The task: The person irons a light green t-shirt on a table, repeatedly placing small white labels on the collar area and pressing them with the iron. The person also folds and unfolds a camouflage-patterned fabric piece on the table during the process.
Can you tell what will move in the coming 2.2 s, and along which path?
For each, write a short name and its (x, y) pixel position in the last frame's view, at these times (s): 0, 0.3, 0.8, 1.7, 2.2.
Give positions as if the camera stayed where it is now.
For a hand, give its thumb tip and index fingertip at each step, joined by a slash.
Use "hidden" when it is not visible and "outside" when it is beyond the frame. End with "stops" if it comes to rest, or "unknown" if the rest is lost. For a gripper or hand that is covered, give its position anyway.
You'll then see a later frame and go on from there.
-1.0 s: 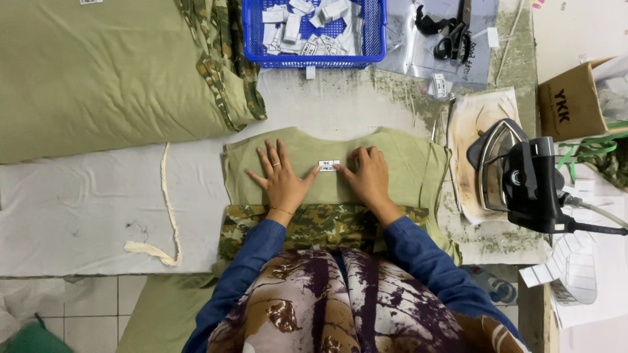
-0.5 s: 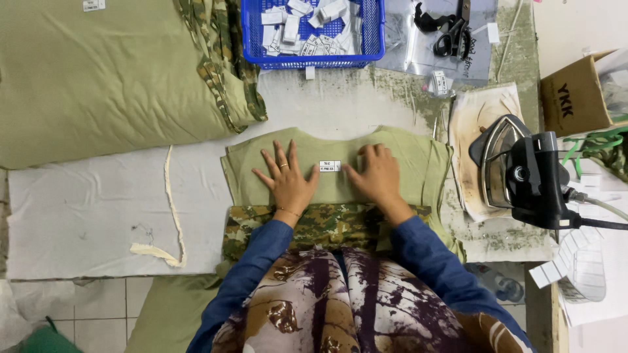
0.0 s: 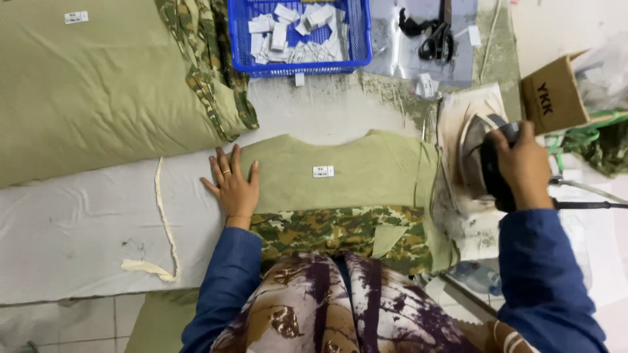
black and silver steam iron: (496, 163) (345, 171) (450, 158) (510, 177) (510, 177)
camouflage and light green shirt panel: (339, 233) (339, 233) (339, 233) (338, 244) (329, 193)
left hand: (256, 164)/(236, 146) (239, 162)/(226, 149) (232, 163)/(223, 151) (341, 242)/(341, 218) (254, 155)/(252, 157)
right hand: (495, 130)/(516, 134) (316, 186)/(315, 158) (430, 130)/(450, 125) (383, 207)/(389, 203) (392, 151)/(392, 139)

